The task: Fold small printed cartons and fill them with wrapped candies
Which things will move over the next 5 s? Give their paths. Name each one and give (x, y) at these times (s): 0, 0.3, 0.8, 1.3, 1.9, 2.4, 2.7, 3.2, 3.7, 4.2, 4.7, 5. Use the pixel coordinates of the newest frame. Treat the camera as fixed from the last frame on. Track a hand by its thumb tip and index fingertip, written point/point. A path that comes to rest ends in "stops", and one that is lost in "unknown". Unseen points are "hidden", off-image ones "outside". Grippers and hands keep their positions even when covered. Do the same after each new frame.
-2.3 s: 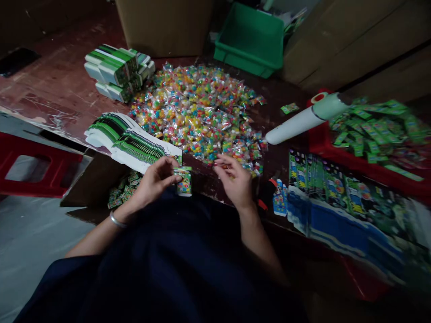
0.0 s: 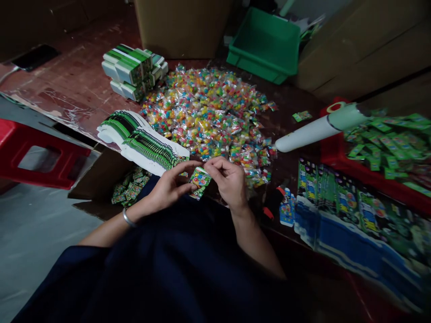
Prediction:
small green printed carton: (199, 182) (166, 176) hidden hidden hidden hidden hidden hidden hidden hidden hidden hidden
small green printed carton: (181, 162) (181, 162) (179, 167) (189, 179) (200, 174) (199, 179) (197, 184) (198, 184) (195, 188) (191, 165) (205, 174) (205, 174)
clear packet of colorful candies: hidden hidden hidden hidden hidden hidden hidden hidden hidden (228, 178) (215, 165) hidden
left hand: (200, 186)/(201, 167) (166, 183)/(171, 171) (175, 168)/(171, 173) (192, 184)/(199, 170) (199, 174)/(195, 173) (198, 180)/(199, 166) (198, 182)/(196, 173) (196, 184)/(192, 173) (195, 184)/(194, 173) (188, 176)/(182, 158) (203, 187)/(196, 177) (207, 182)/(199, 176)
right hand: (205, 164)/(206, 172) (188, 181)/(189, 165) (191, 177)/(186, 178) (190, 190)/(195, 163) (200, 175)/(200, 176) (204, 174)/(204, 167) (205, 171)/(208, 175) (200, 169)/(205, 172) (210, 179)/(205, 174) (226, 180)/(223, 173) (222, 156)/(226, 163) (208, 159)/(209, 167)

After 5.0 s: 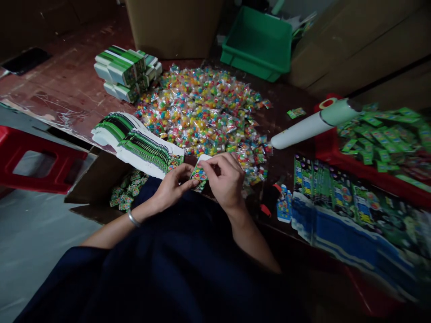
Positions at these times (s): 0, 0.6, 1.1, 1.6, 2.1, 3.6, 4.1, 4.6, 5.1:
small green printed carton: (200, 174) (198, 182) (195, 180) (189, 185) hidden hidden hidden hidden hidden
small green printed carton: (175, 161) (175, 161) (175, 161) (175, 161) (175, 161) (185, 168) (197, 180) (183, 168) (193, 180)
small green printed carton: hidden hidden hidden hidden hidden (188, 170) (201, 179) (211, 169) hidden
left hand: (203, 182)/(195, 176) (204, 190)/(193, 174) (198, 184)/(195, 164) (189, 184)/(189, 173) (148, 174)/(148, 167) (184, 161)/(184, 167) (201, 192)/(197, 170) (183, 171)/(193, 160) (195, 191)/(204, 181)
right hand: (204, 159)/(205, 167) (201, 173)/(199, 174) (197, 169)/(201, 168) (199, 172)/(194, 176) (175, 185)/(173, 176) (198, 186)/(192, 179) (198, 177)/(203, 162) (211, 169)/(214, 165) (192, 190)/(201, 183)

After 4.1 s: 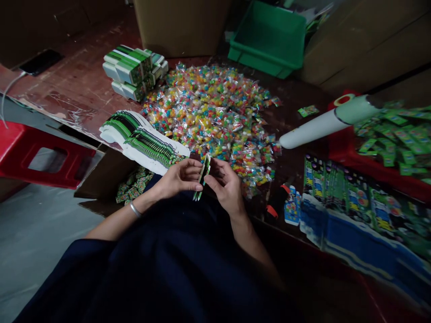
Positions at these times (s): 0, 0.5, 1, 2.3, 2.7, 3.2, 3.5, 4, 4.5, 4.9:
small green printed carton: (201, 178) (187, 165) (196, 178) (198, 181) (198, 181) (199, 187) (198, 167) (203, 169) (209, 173) (209, 170)
small green printed carton: (205, 177) (215, 167) hidden (209, 185) stops
clear packet of colorful candies: hidden hidden hidden hidden hidden hidden hidden (225, 168) (221, 159) (216, 161)
left hand: (204, 190)/(201, 169) (187, 169)/(197, 158) (199, 189)/(208, 179) (199, 177)/(193, 161) (197, 181)/(201, 161) (200, 185)/(195, 173) (194, 179)/(187, 160) (203, 175)/(201, 171) (208, 182)/(205, 175) (210, 181)/(204, 172)
right hand: (202, 175)/(207, 160) (216, 168)/(219, 164) (195, 188)/(205, 181) (204, 166)/(209, 167) (205, 165)/(208, 169) (215, 179)/(215, 173) (246, 187)/(241, 180) (225, 172)/(224, 171) (230, 157)/(228, 159) (222, 158)/(220, 159)

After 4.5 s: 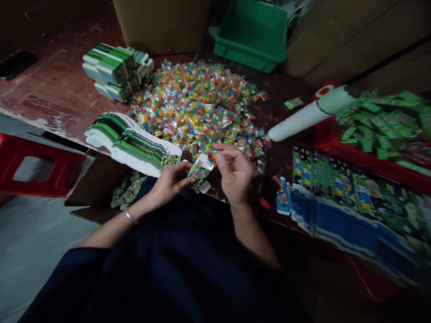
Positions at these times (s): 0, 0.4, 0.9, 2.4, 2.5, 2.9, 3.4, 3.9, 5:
small green printed carton: (201, 184) (201, 184) (201, 184) (192, 177) (191, 177) (205, 169) (183, 182) (188, 170) (189, 183)
left hand: (200, 180)/(197, 173) (201, 178)/(196, 170) (197, 176)/(193, 156) (145, 180)/(147, 168) (142, 176)/(142, 162) (194, 174)/(188, 173) (191, 181)/(200, 170) (191, 171)/(189, 170) (192, 176)/(183, 167)
right hand: (219, 154)/(217, 156) (212, 155)/(210, 156) (206, 166)/(205, 156) (194, 194)/(195, 178) (195, 193)/(193, 182) (212, 181)/(208, 178) (189, 190)/(191, 163) (191, 178)/(196, 169) (193, 170)/(198, 171)

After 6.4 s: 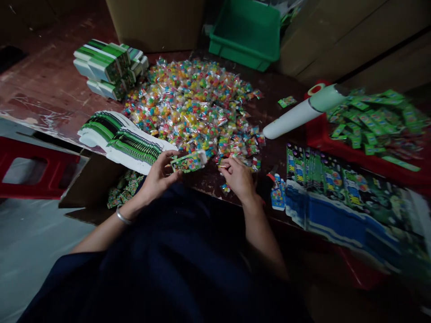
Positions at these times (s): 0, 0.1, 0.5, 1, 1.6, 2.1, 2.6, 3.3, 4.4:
small green printed carton: (189, 162) (186, 163) (196, 170) (191, 172) (191, 177) (189, 178) hidden hidden hidden
small green printed carton: (164, 161) (164, 161) (164, 161) (164, 161) (164, 161) (164, 161) (164, 161) (167, 167) (187, 171)
clear packet of colorful candies: (222, 165) (222, 163) (203, 163) hidden hidden hidden hidden hidden hidden
left hand: (185, 175)/(179, 156) (186, 177)/(184, 160) (195, 182)/(196, 171) (193, 176)/(190, 159) (192, 176)/(181, 162) (188, 180)/(191, 162) (123, 173)/(127, 161) (171, 168)/(178, 161) (185, 175)/(182, 155)
right hand: (219, 166)/(220, 164) (222, 161)/(223, 163) (206, 157)/(208, 162) (197, 168)/(198, 160) (193, 167)/(197, 163) (193, 162)/(197, 170) (168, 187)/(167, 173) (177, 192)/(174, 176) (191, 170)/(196, 157)

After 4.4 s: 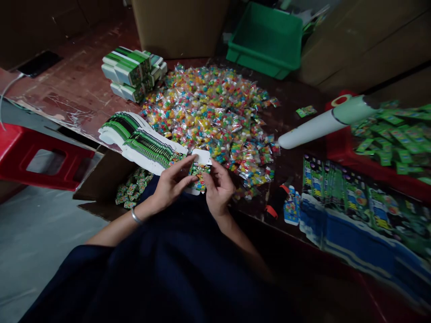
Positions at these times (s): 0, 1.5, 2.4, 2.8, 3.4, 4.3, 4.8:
small green printed carton: (201, 174) (195, 177) (212, 176) (205, 178) (200, 184) (118, 190) hidden
left hand: (198, 178)/(196, 158) (194, 174)/(186, 166) (206, 183)/(206, 180) (206, 185)/(206, 168) (203, 183)/(195, 169) unknown
right hand: (203, 173)/(209, 161) (236, 180)/(240, 168) (225, 168)/(222, 171) (211, 177)/(210, 166) (204, 172)/(208, 172) (188, 178)/(185, 165) (176, 183)/(172, 163)

